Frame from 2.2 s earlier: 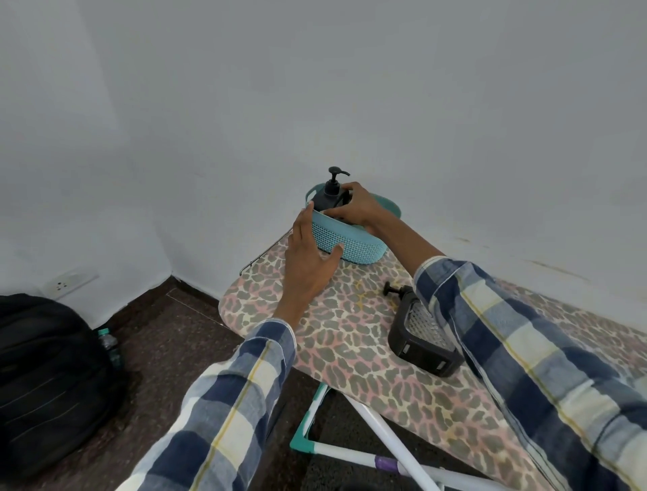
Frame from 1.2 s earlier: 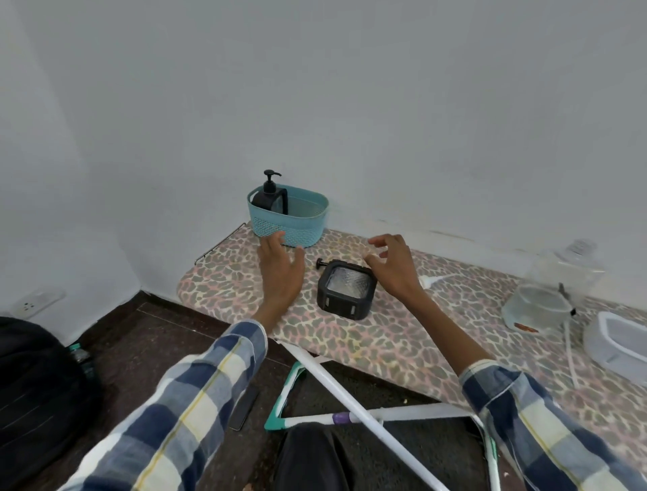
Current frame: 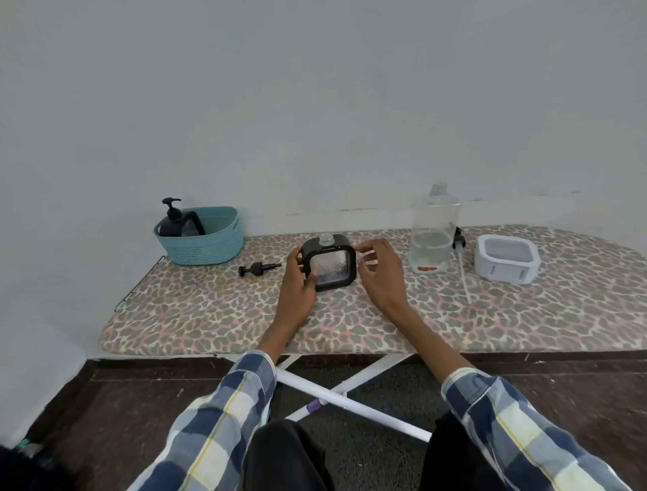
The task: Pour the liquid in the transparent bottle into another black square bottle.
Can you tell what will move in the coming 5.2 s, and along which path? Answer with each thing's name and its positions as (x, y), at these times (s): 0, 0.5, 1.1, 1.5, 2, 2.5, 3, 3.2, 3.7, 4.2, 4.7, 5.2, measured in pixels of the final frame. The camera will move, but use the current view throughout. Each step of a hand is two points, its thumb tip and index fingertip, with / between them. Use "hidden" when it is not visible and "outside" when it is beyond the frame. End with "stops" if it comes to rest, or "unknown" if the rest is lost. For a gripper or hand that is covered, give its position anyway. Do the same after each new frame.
transparent plastic bottle: (434, 231) (434, 231) (412, 229) (389, 242) (386, 242) (381, 238) (386, 235) (388, 234) (389, 233) stops
left hand: (320, 263)/(305, 247) (317, 262)/(304, 244) (312, 262)/(300, 243) (303, 260)/(297, 240) stops
right hand: (362, 257)/(357, 250) (421, 241)/(464, 224) (395, 255)/(423, 222) (388, 270)/(394, 225) (394, 269)/(387, 221) (395, 264)/(381, 218) (399, 262)/(381, 216) (400, 259)/(381, 214) (404, 257)/(380, 213) stops

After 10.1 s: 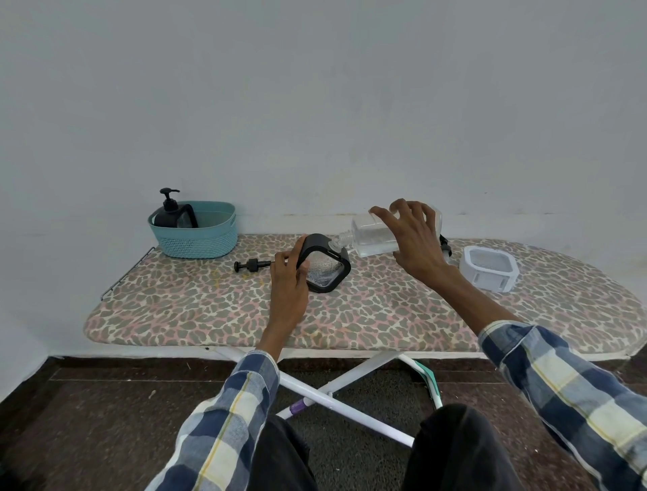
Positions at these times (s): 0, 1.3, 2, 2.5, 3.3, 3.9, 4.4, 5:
black square bottle with clear window: (323, 263) (324, 263) (323, 263) (323, 263) (324, 263) (324, 263) (320, 263) (309, 263)
transparent plastic bottle: (388, 232) (388, 231) (388, 231) (388, 231) (388, 232) (388, 231) (379, 242) (404, 239)
left hand: (305, 259)/(302, 237) (306, 258)/(301, 236) (306, 258)/(302, 237) (306, 258)/(301, 237) (306, 258)/(302, 237) (306, 258)/(302, 237) (301, 261)/(296, 240) (290, 261)/(286, 250)
right hand: (408, 257)/(379, 216) (409, 255)/(378, 214) (409, 255)/(379, 214) (409, 254)/(378, 214) (410, 254)/(378, 214) (410, 253)/(378, 213) (392, 268)/(376, 222) (377, 249)/(416, 227)

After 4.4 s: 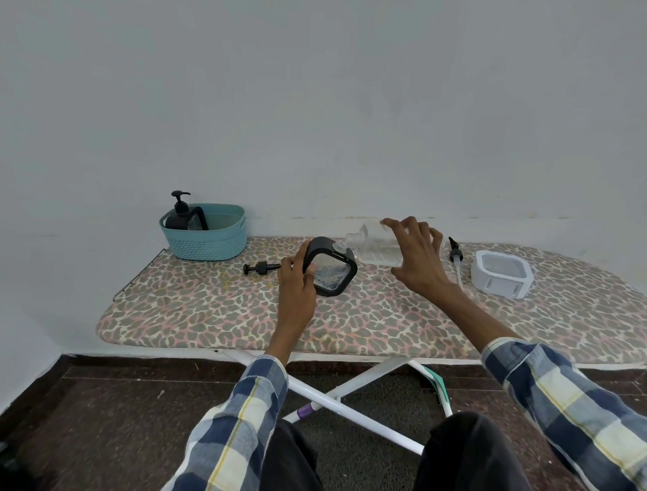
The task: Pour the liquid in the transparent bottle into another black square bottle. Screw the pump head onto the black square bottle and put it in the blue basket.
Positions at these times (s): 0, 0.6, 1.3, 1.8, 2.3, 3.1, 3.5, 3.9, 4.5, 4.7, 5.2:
black pump head: (261, 267) (261, 267) (261, 267) (261, 267) (266, 266) (263, 235) (281, 217) (281, 208) (330, 230) (323, 235) (320, 235)
transparent plastic bottle: (389, 246) (415, 243) stops
left hand: (310, 264)/(306, 243) (300, 264)/(296, 253) (298, 266)/(297, 255) (281, 270)/(293, 273) (264, 255)/(262, 273) (263, 234)/(265, 239) (284, 217)/(277, 220) (285, 209)/(275, 210) (331, 241)/(326, 230) (326, 246)/(320, 238) (325, 240)/(329, 235)
right hand: (403, 272)/(386, 226) (387, 253)/(427, 231) (361, 264)/(379, 252) (318, 274)/(335, 257) stops

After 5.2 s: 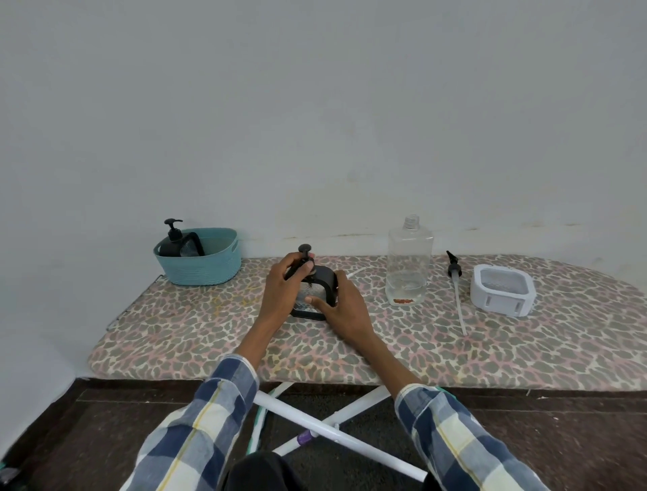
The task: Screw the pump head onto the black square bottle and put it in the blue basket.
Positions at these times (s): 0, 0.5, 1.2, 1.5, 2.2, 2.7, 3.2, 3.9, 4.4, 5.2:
left hand: (310, 263)/(313, 258) (315, 262)/(304, 259) (315, 263)/(305, 257) (306, 261)/(310, 256) (320, 269)/(309, 264) (318, 281)/(301, 265) (316, 282)/(299, 265) (313, 284)/(298, 268) (308, 287)/(292, 284) (305, 287)/(286, 282)
right hand: (306, 294)/(325, 283) (307, 292)/(322, 274) (309, 292)/(320, 268) (309, 291)/(320, 270) (310, 287)/(320, 271) (303, 266)/(298, 252) (297, 271)/(304, 256) (300, 271)/(304, 259) stops

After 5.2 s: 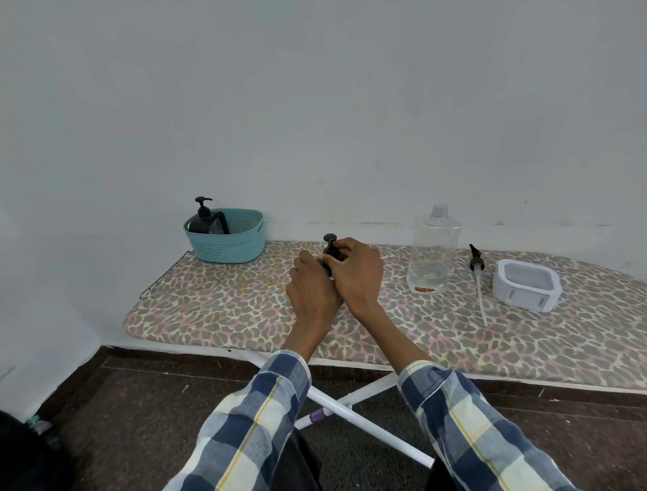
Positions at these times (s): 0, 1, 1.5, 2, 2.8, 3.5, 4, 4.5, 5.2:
black square bottle with clear window: (331, 278) (331, 279) (329, 279) (332, 280) (333, 279) (296, 258) (237, 212) (229, 207) (221, 224)
black pump head: (331, 247) (330, 247) (329, 248) (328, 250) (329, 249) (300, 228) (239, 179) (231, 179) (219, 210)
left hand: (330, 269)/(311, 263) (335, 268)/(321, 267) (325, 269)/(315, 269) (343, 266)/(314, 267) (343, 268)/(317, 268) (304, 274)/(280, 260) (234, 236)/(221, 229) (201, 231)/(185, 221) (217, 240)/(188, 226)
right hand: (324, 255)/(331, 246) (322, 257)/(329, 252) (321, 254)/(328, 248) (328, 243)/(319, 236) (334, 256)/(323, 231) (280, 270)/(309, 236) (221, 215)/(249, 188) (219, 210)/(239, 187) (218, 240)/(226, 227)

